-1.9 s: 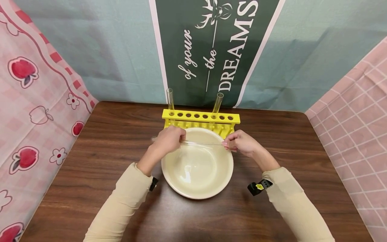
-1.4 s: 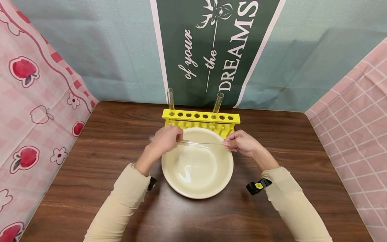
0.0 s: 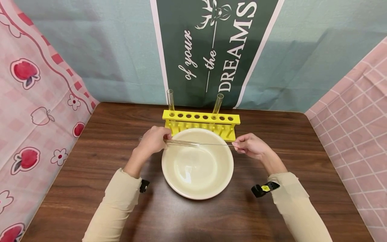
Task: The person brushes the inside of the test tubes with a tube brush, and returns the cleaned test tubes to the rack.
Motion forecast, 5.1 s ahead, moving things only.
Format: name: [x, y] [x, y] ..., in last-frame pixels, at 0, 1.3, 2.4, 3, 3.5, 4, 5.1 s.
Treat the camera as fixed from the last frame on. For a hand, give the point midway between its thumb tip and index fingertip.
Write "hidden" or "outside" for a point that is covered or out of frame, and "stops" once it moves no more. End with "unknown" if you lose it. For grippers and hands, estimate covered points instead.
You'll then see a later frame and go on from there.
clear glass test tube: [169, 142] [145, 139] [152, 143] [154, 145] [156, 146] [161, 147] [168, 146]
wire-handled tube brush: [205, 144] [229, 144] [221, 149] [219, 151] [218, 152] [215, 153] [206, 151]
left hand: [169, 144] [146, 141] [154, 145] [154, 148] [157, 150] [161, 151] [167, 146]
right hand: [240, 148] [268, 152] [261, 155] [259, 156] [257, 157] [253, 157] [242, 155]

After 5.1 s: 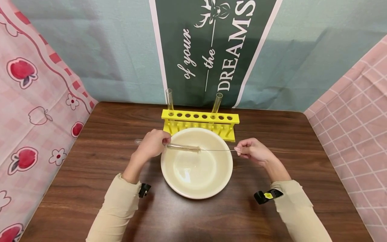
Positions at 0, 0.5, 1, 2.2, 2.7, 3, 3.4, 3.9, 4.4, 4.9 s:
clear glass test tube: [167, 145] [174, 145] [176, 145] [179, 146] stops
wire-handled tube brush: [205, 150] [197, 149] [193, 147] [188, 148] [187, 147] [186, 147] [186, 149] [188, 149] stops
left hand: [166, 145] [173, 147] [175, 147] [180, 150] stops
right hand: [242, 153] [232, 152] [228, 152] [223, 153] [222, 154] [222, 152] [220, 155] [222, 155] stops

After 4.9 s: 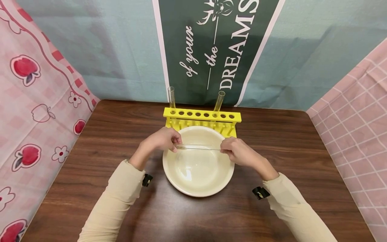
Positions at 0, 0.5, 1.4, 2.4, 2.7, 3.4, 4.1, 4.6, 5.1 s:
clear glass test tube: [180, 146] [179, 145] [178, 144] [175, 142] [174, 142] [170, 141] [127, 141] [130, 141] [139, 137]
wire-handled tube brush: [192, 149] [193, 148] [196, 146] [202, 144] [203, 144] [207, 144] [243, 145] [241, 148] [230, 155]
left hand: [180, 150] [179, 150] [177, 145] [173, 143] [172, 143] [167, 142] [123, 145] [130, 145] [140, 141]
right hand: [227, 153] [228, 153] [228, 150] [236, 147] [239, 147] [243, 148] [283, 156] [282, 159] [270, 161]

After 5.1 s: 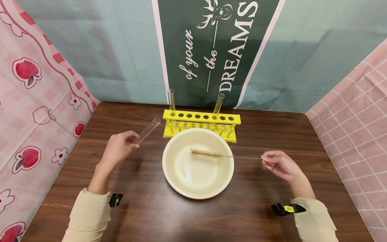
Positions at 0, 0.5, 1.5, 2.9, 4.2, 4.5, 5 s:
clear glass test tube: [138, 138] [157, 123] [185, 100] [190, 104] [190, 110] stops
wire-handled tube brush: [229, 157] [221, 158] [219, 158] [217, 158] stops
left hand: [140, 142] [160, 128] [188, 108] [193, 109] [193, 120] [206, 118] [217, 114]
right hand: [269, 163] [259, 160] [254, 160] [252, 160] stops

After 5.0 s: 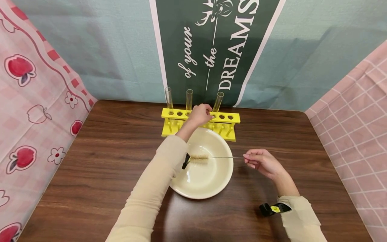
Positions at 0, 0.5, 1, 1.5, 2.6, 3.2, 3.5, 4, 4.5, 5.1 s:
clear glass test tube: [215, 111] [215, 111] [215, 111] [216, 111] [219, 103] [214, 104] [201, 115] [174, 126] [157, 138] [154, 141]
wire-handled tube brush: [215, 157] [214, 157] [215, 158] [215, 158] [214, 158] [214, 157] [214, 157] [214, 157] [217, 157] [226, 148]
left hand: [217, 113] [219, 113] [219, 113] [219, 113] [224, 106] [219, 108] [202, 118] [173, 129] [158, 141] [153, 143]
right hand: [250, 160] [250, 159] [250, 159] [250, 160] [249, 160] [249, 159] [250, 160] [250, 159] [253, 160] [268, 156]

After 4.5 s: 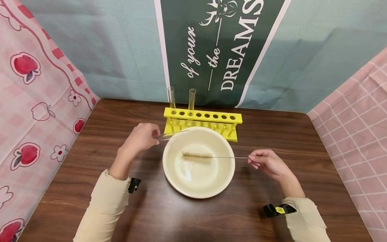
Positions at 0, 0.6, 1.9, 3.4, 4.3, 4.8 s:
clear glass test tube: [160, 137] [157, 140] [159, 142] [162, 145] stops
wire-handled tube brush: [219, 157] [228, 149] [228, 150] [227, 153] [226, 155] [222, 154]
left hand: [161, 140] [155, 143] [160, 146] [162, 148] [163, 151] [167, 150]
right hand: [255, 161] [270, 157] [270, 157] [268, 158] [266, 159] [262, 158]

